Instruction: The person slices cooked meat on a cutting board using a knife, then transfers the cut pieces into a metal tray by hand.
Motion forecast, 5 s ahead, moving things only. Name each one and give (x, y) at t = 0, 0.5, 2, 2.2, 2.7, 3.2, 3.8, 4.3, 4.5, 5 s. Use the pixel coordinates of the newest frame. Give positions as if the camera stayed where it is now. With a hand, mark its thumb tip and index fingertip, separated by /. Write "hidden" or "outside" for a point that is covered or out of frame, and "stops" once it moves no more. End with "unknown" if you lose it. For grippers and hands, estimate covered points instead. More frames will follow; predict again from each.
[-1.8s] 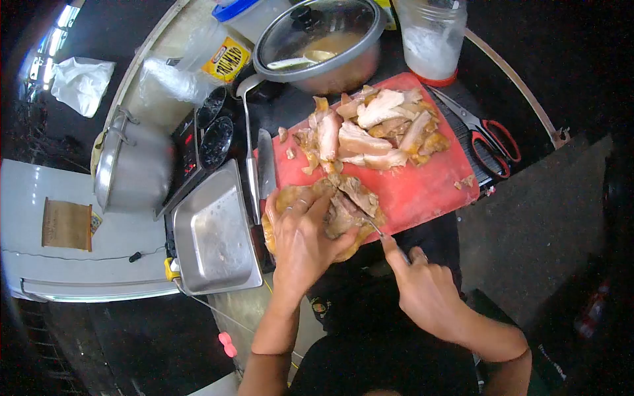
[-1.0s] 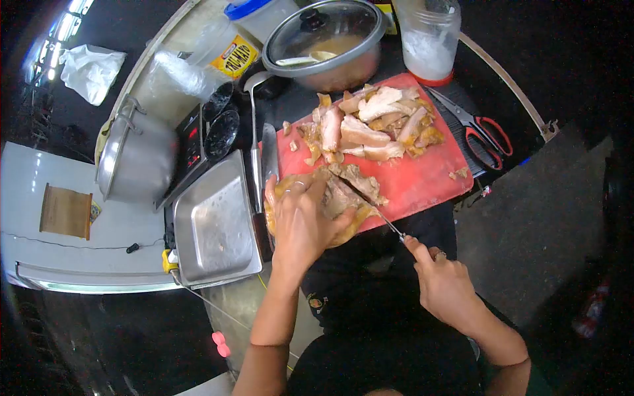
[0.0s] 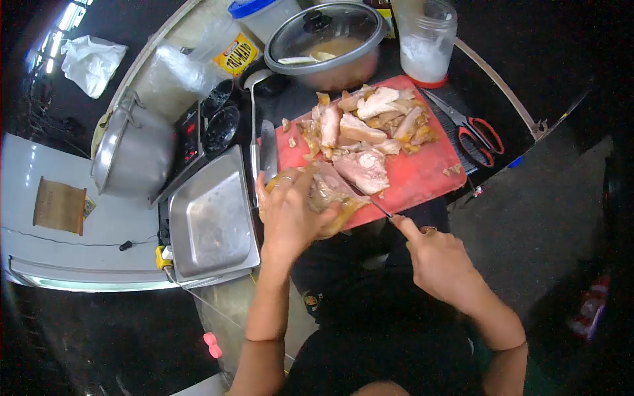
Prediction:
steel kitchen knife: (383, 211) (407, 224) (420, 207) (416, 206) (416, 203) (403, 193) (403, 194) (416, 198) (423, 177) (417, 188)
large golden-skinned meat chunk: (313, 198) (294, 200) stops
pale meat piece with round bone: (364, 169) (364, 169) (389, 181) (390, 175) (385, 177) (386, 173) (391, 174) (405, 178) stops
left hand: (333, 206)/(311, 171) (323, 198)/(311, 157) (389, 204)/(370, 177) (394, 199)/(374, 176) (392, 196)/(372, 178) (391, 198)/(375, 182) (390, 198)/(374, 179) (392, 195)/(358, 158) (395, 201)/(362, 158) (407, 184)/(384, 149)
right hand: (420, 252)/(404, 223) (443, 263)/(434, 234) (444, 247)/(439, 216) (442, 244)/(435, 215) (447, 239)/(436, 212) (432, 223)/(415, 193) (426, 224)/(412, 197) (438, 226)/(430, 197) (439, 207)/(436, 177) (436, 219)/(428, 192)

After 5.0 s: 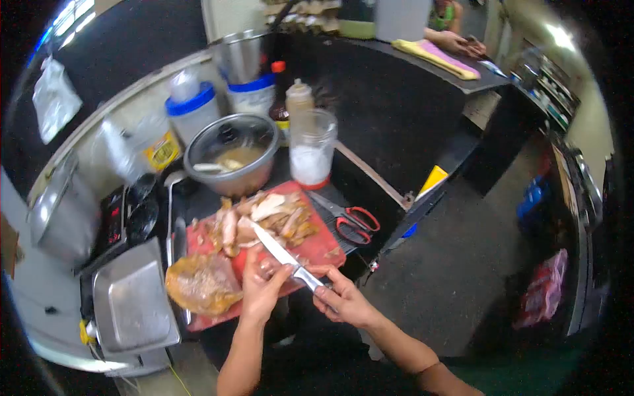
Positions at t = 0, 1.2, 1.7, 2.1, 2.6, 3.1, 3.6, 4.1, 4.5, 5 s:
steel kitchen knife: (296, 268) (330, 261) (339, 261) (403, 240) (553, 293) (553, 302) (540, 288) (418, 283) (276, 291) (262, 289)
pale meat piece with round bone: (291, 264) (291, 264) (291, 264) (298, 265) (298, 269) (291, 261) (256, 197) (269, 220) stops
small meat piece with brown skin: (266, 267) (249, 231) (274, 230) hidden hidden hidden (271, 251) stops
left hand: (289, 267)/(270, 243) (252, 239)/(246, 226) (268, 239)/(277, 226) (296, 266)/(303, 256) (298, 273)/(307, 257) (290, 278)/(301, 255) (250, 220)/(255, 192) (220, 237)/(224, 209) (203, 293)/(199, 264) (222, 285)/(202, 266)
right hand: (314, 288)/(306, 270) (347, 285)/(343, 264) (354, 285)/(351, 264) (420, 278)/(409, 249) (532, 309)/(551, 282) (532, 315)/(553, 289) (516, 307)/(530, 280) (424, 297)/(410, 268) (303, 314)/(290, 291) (291, 315)/(276, 288)

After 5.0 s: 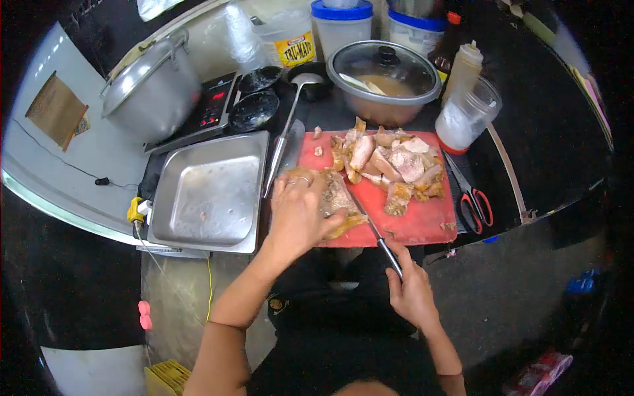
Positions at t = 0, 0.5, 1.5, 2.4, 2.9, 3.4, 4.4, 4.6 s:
right hand: (391, 273)/(393, 239) (384, 280)/(380, 246) (392, 292)/(386, 249) (386, 289)/(381, 243) (392, 290)/(390, 255) (392, 290)/(390, 255) (391, 288)/(389, 253) (386, 285)/(384, 244)

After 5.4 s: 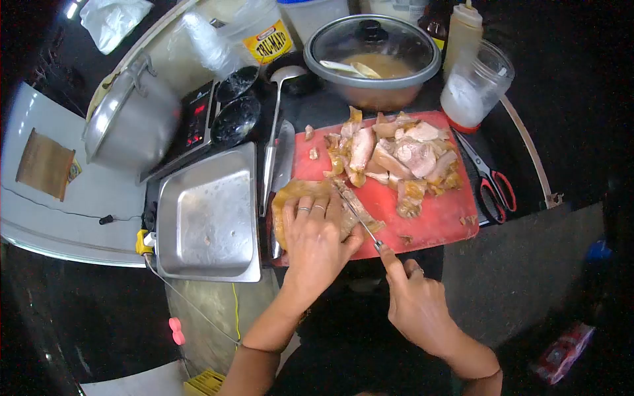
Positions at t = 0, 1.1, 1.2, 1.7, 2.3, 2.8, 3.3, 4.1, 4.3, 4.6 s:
steel kitchen knife: (373, 239) (372, 242) (364, 229) (365, 230) (375, 248) (362, 232) (366, 238) (367, 242) (372, 249) (371, 248)
large golden-skinned meat chunk: (318, 213) (320, 218) (320, 218) (319, 221) (319, 222) stops
left hand: (354, 226)/(334, 193) (353, 227)/(339, 198) (352, 229)/(339, 200) (350, 228)/(338, 199) (349, 230)/(337, 200) (348, 232)/(333, 205) stops
right hand: (396, 291)/(386, 249) (390, 285)/(382, 251) (380, 271)/(373, 238) (382, 272)/(376, 242) (390, 291)/(385, 256) (378, 276)/(373, 243) (379, 276)/(375, 247) (380, 277)/(376, 247) (389, 291)/(384, 260) (384, 286)/(379, 251)

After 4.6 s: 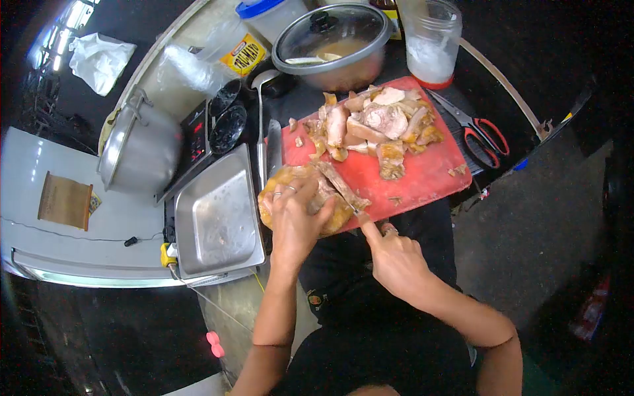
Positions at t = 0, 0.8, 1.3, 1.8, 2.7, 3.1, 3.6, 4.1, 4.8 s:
steel kitchen knife: (358, 213) (376, 231) (355, 208) (333, 194) (346, 207) (365, 220) (365, 220) (377, 235) (383, 235)
right hand: (379, 249)/(366, 214) (397, 273)/(393, 243) (383, 248)/(370, 218) (357, 226)/(348, 210) (374, 244)/(366, 231) (391, 261)/(379, 230) (392, 260)/(378, 227) (402, 278)/(390, 247) (415, 281)/(406, 251)

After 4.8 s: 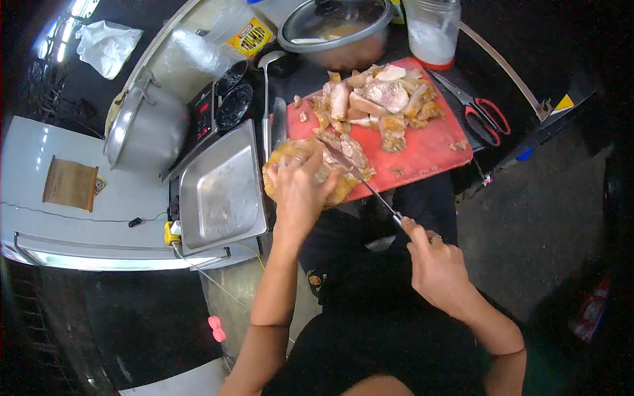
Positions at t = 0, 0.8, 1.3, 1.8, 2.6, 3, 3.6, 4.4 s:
steel kitchen knife: (384, 204) (350, 163) (347, 164) (366, 187) (347, 165) (380, 200) (445, 191) (437, 176)
large golden-skinned meat chunk: (308, 172) (307, 170) (304, 171) (306, 172) (305, 171) (301, 173) (293, 172) (293, 172)
broad pink meat slice: (352, 154) (352, 154) (352, 154) (352, 154) (352, 154) (352, 154) (362, 153) (384, 147)
left hand: (333, 173)/(319, 151) (333, 169)/(319, 147) (330, 171)/(316, 149) (332, 170)/(318, 147) (332, 171)/(315, 152) (322, 171)/(307, 146) (343, 146)/(343, 134) (375, 144)/(376, 122)
right hand: (416, 252)/(408, 220) (372, 196)/(365, 177) (371, 197)/(360, 175) (394, 227)/(380, 198) (370, 197)/(361, 177) (413, 243)/(401, 215) (478, 229)/(469, 203) (461, 204)/(455, 181)

